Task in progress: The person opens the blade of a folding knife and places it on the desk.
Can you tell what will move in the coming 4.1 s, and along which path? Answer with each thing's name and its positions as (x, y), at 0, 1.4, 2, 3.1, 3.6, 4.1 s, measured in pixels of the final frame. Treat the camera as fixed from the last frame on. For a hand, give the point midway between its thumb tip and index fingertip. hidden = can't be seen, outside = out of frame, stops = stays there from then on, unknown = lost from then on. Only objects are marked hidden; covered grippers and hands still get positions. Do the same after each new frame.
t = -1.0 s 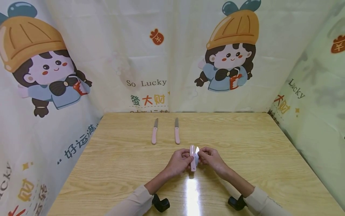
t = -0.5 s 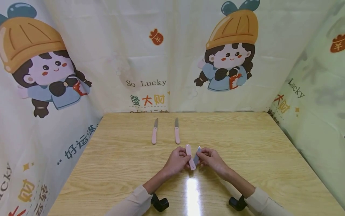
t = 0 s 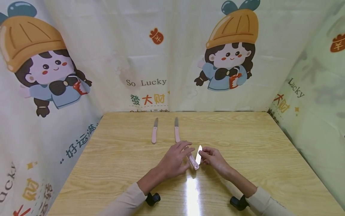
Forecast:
pink folding knife: (195, 162) (197, 161) (194, 157) (196, 149) (197, 137) (200, 133)
left hand: (192, 156) (191, 166) (187, 163) (192, 160) (191, 162) (189, 164)
right hand: (199, 154) (202, 153) (203, 154) (196, 148) (198, 135) (201, 131)

